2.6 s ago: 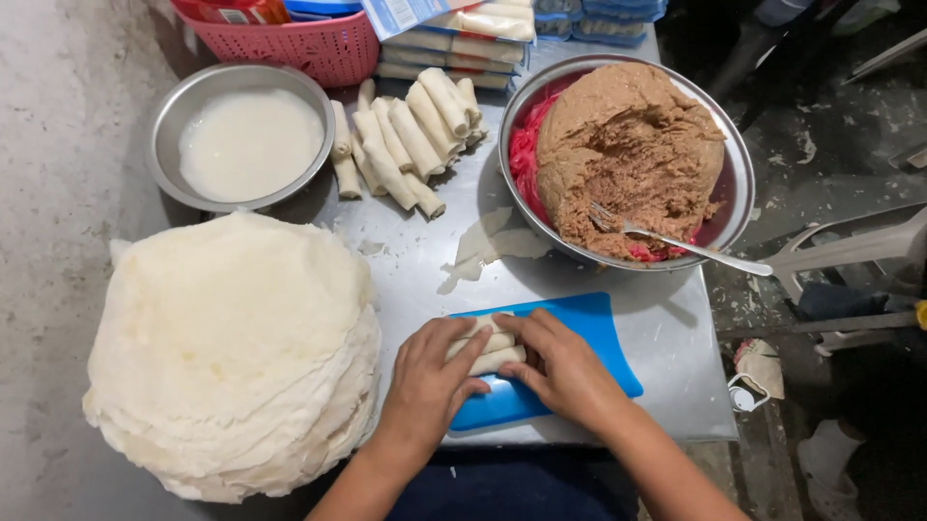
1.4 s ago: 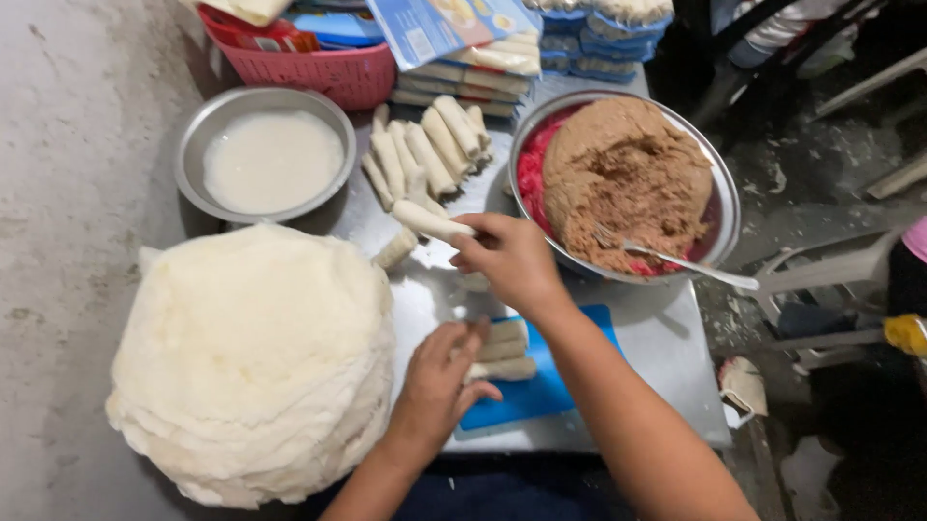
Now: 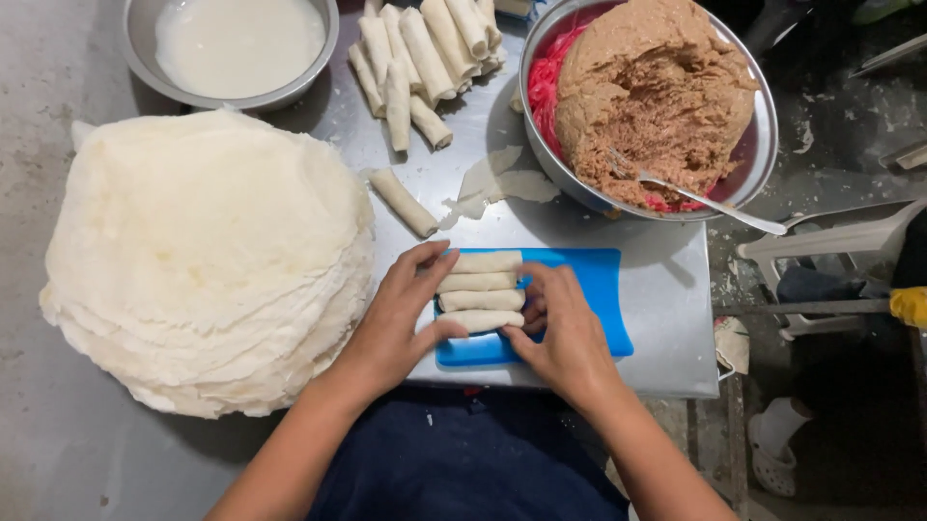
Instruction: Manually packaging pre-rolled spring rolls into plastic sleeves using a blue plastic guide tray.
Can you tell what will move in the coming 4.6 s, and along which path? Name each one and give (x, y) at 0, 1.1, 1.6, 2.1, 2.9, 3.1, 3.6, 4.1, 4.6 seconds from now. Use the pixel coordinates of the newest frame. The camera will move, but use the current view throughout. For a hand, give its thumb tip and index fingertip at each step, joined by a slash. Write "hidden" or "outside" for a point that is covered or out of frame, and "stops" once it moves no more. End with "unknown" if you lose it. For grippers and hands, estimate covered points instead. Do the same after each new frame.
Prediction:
spring roll: (404, 203) (503, 339) (486, 333) stops
left hand: (460, 318)/(462, 253) (481, 319)/(482, 294) (485, 349)/(490, 285) (506, 347)/(511, 273) (501, 330)/(500, 285) (492, 323)/(490, 278) (478, 305)/(474, 260) stops
right hand: (512, 330)/(515, 273) (531, 334)/(519, 321) (517, 332)/(510, 335) (538, 270)/(510, 254) (395, 98)/(403, 62) (389, 141)/(373, 107) (365, 73)/(364, 42) (386, 42)/(384, 34) (436, 165)/(455, 137)

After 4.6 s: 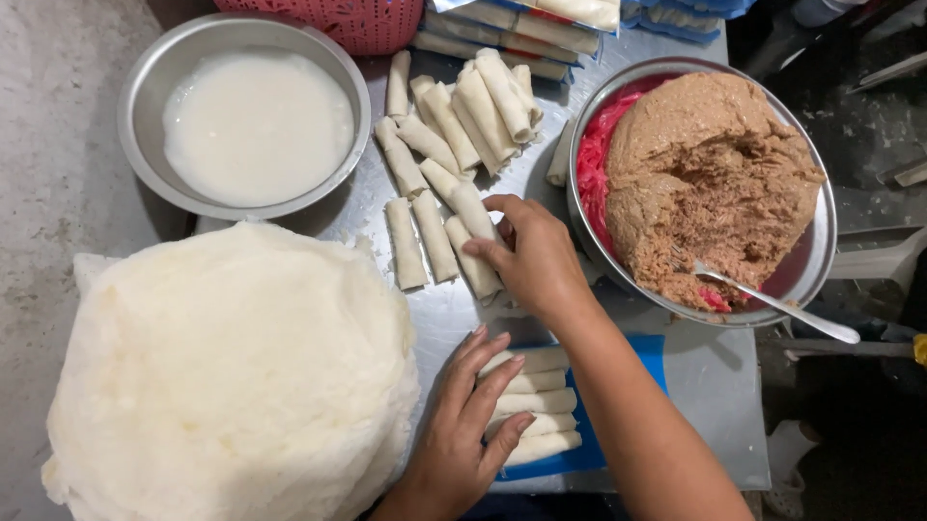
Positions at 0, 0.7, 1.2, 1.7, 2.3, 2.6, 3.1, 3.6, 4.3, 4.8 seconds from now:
spring roll: (435, 236) (435, 236) (439, 228) (588, 435) (522, 459) (522, 455) (521, 438) (525, 450) stops
pair of spring rolls: (472, 237) (477, 229) (484, 235) (490, 240) (490, 240) (490, 240) (490, 240) (506, 250) (603, 413) (607, 446)
left hand: (527, 415)/(523, 362) (521, 417)/(516, 361) (511, 410)/(502, 357) (532, 443)/(539, 425) (531, 442)/(537, 418) (529, 436)/(530, 416) (511, 450)/(513, 345) (475, 261)/(465, 208) (545, 398)/(561, 377) (572, 448)/(573, 401)
right hand: (467, 244)/(485, 209) (499, 218)/(485, 188) (471, 263)/(461, 241) (644, 441)/(631, 426) (584, 464)/(556, 455) (560, 471)/(556, 456) (554, 459)/(557, 416) (516, 283)/(514, 261) (626, 415)/(619, 395) (626, 452)/(617, 419)

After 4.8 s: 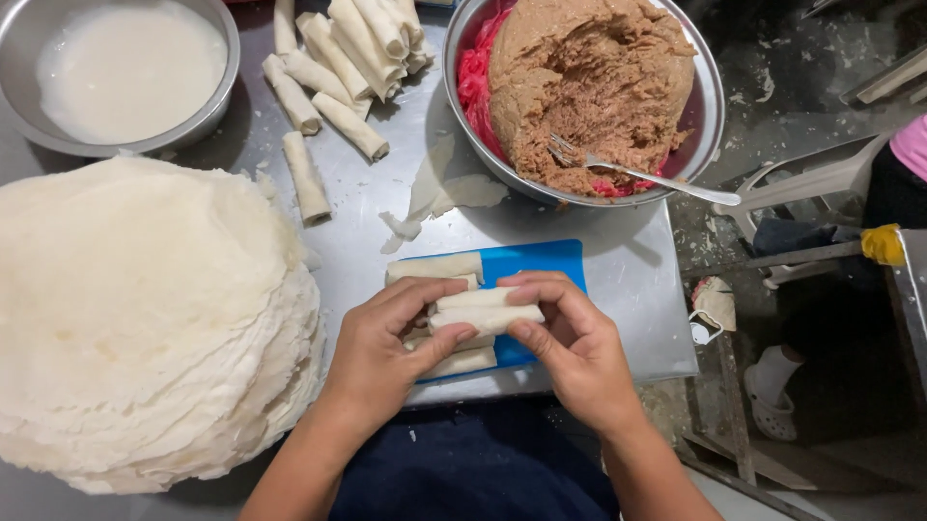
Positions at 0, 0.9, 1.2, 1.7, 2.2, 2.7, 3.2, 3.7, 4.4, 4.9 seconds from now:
pair of spring rolls: (485, 311) (541, 265) (527, 263) stops
spring roll: (306, 177) (306, 177) (306, 177) (306, 177) (301, 162) (398, 279) (409, 282) (412, 301) (483, 298) (552, 291)
spring roll: (350, 126) (350, 126) (350, 126) (350, 126) (350, 126) (350, 126) (350, 126) (344, 162) (492, 323) (566, 313)
left hand: (470, 329)/(467, 286) (470, 266)/(482, 246) (473, 263)/(488, 247) (487, 274)/(493, 257) (441, 370)/(444, 319) (377, 303)/(377, 268) (390, 303)/(397, 277) (383, 317)/(390, 289) (463, 338)/(474, 285) (511, 342)/(520, 273)
right hand: (517, 323)/(510, 297) (556, 279)/(553, 242) (541, 286)/(543, 235) (544, 274)/(535, 251) (302, 213)/(305, 165) (385, 227)/(384, 219) (401, 155)/(402, 161) (368, 180)/(386, 174) (525, 323)/(521, 309) (578, 319)/(570, 284)

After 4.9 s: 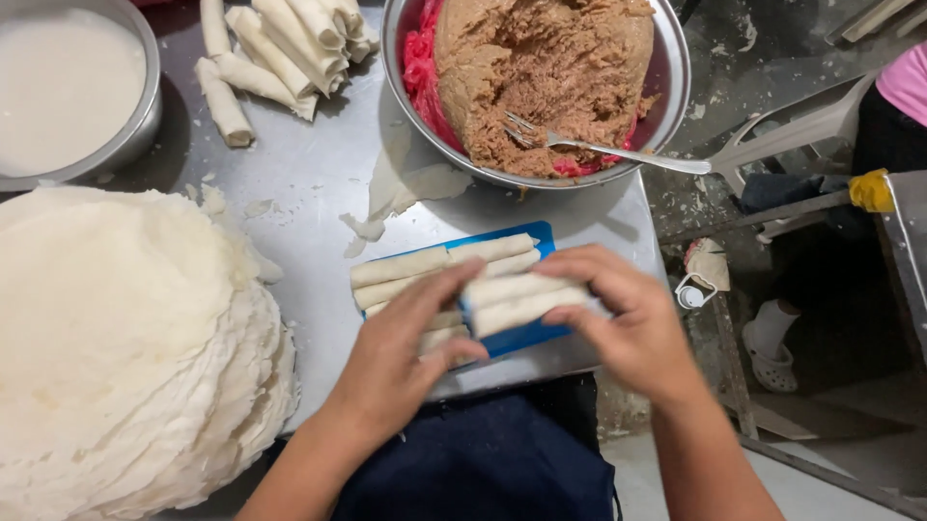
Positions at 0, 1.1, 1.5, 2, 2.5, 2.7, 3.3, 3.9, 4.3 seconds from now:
spring roll: (529, 310) (506, 316) stops
spring roll: (258, 80) (258, 80) (258, 80) (272, 174) (329, 273) (329, 273) (363, 276) (475, 321) (526, 299)
spring roll: hidden hidden hidden hidden hidden hidden (475, 306) (483, 345) (532, 318)
left hand: (475, 345)/(477, 274) (493, 328)/(482, 247) (396, 330)/(393, 289) (335, 316)/(292, 260) (318, 306)/(317, 274) (321, 303)/(323, 272) (340, 308)/(349, 273) (420, 341)/(455, 323) (505, 346)/(498, 280)
right hand: (542, 315)/(532, 279) (511, 304)/(508, 232) (316, 107)/(307, 104) (298, 182)/(286, 160) (274, 39)/(261, 64) (254, 44)/(243, 46) (507, 294)/(499, 272) (514, 337)/(507, 324) (550, 326)/(532, 287)

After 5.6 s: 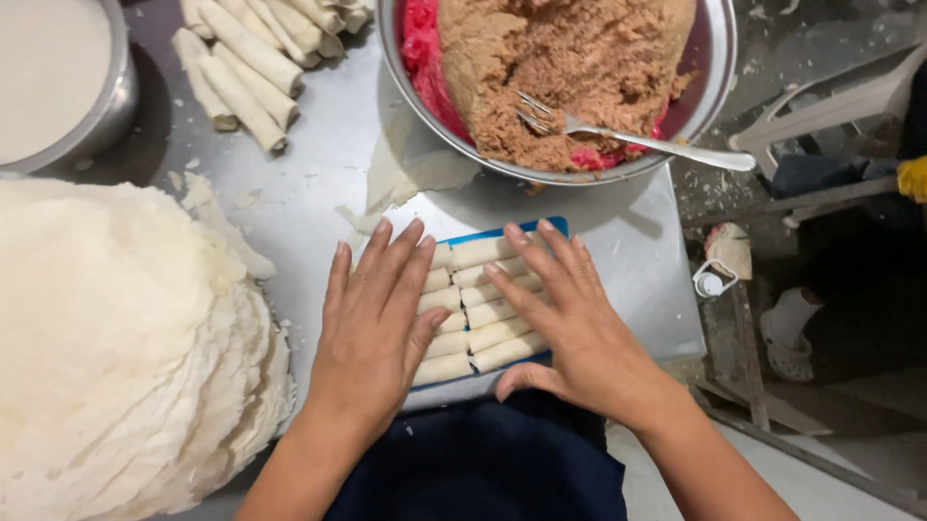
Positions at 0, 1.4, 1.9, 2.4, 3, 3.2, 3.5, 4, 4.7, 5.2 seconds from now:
blue plastic guide tray: (466, 305) (466, 305) (466, 305) (466, 305) (463, 318) (563, 329) (646, 329) (620, 338) (593, 358) (563, 382)
printed blue plastic sleeve: hidden outside outside outside (255, 251) (413, 350) (385, 298) (386, 283) (398, 299) (389, 296)
spring roll: (420, 258) (420, 258) (420, 258) (420, 258) (396, 270) hidden hidden hidden hidden hidden
spring roll: (420, 281) (420, 281) (420, 281) (420, 281) (397, 294) hidden hidden hidden hidden hidden
spring roll: (435, 369) (435, 369) (435, 369) (435, 369) (414, 369) hidden hidden hidden hidden hidden
spring roll: (504, 331) (504, 331) (504, 331) (504, 331) (488, 356) hidden hidden hidden hidden hidden
spring roll: (510, 352) (510, 352) (510, 352) (510, 352) (495, 364) hidden hidden hidden hidden hidden
right hand: (491, 391)/(488, 269) (656, 297)/(656, 306) (662, 313)/(635, 292) (569, 305)/(569, 278) (508, 374)/(440, 257) (593, 391)/(583, 276) (659, 403)/(685, 284) (621, 409)/(661, 289) (601, 417)/(628, 331) (562, 441)/(593, 355)

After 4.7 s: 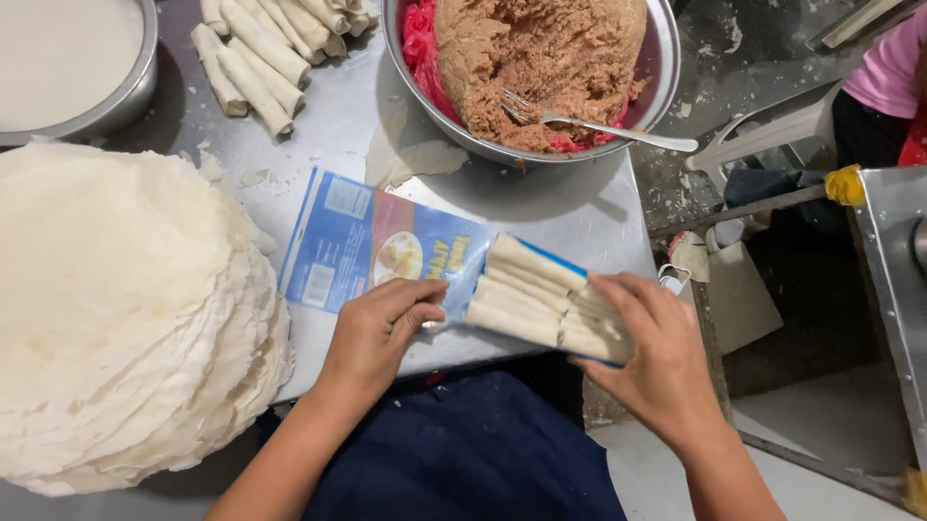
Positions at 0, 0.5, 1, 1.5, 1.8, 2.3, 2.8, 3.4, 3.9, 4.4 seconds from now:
blue plastic guide tray: (562, 302) (535, 323) (529, 308) (499, 304) (483, 289) (458, 300) (459, 273) (467, 279) (533, 268) (550, 216)
printed blue plastic sleeve: (388, 253) (381, 242) (382, 194) (369, 183) (379, 200) (383, 244) (433, 243) (452, 267) (550, 278) (521, 252)
left hand: (435, 306)/(442, 289) (465, 273)/(468, 272) (454, 262)/(450, 284) (482, 274)/(473, 280) (379, 292)/(342, 257) (442, 315)/(457, 251) (437, 328)/(500, 290) (461, 328)/(468, 277) (540, 326)/(541, 220) (523, 287)/(523, 198)
right hand: (571, 362)/(592, 279) (537, 382)/(562, 302) (531, 365)/(565, 290) (503, 359)/(532, 282) (495, 346)/(527, 266) (465, 384)/(520, 262) (500, 359)/(491, 394) (541, 335)/(528, 297) (590, 204)/(544, 210) (549, 281)/(499, 263)

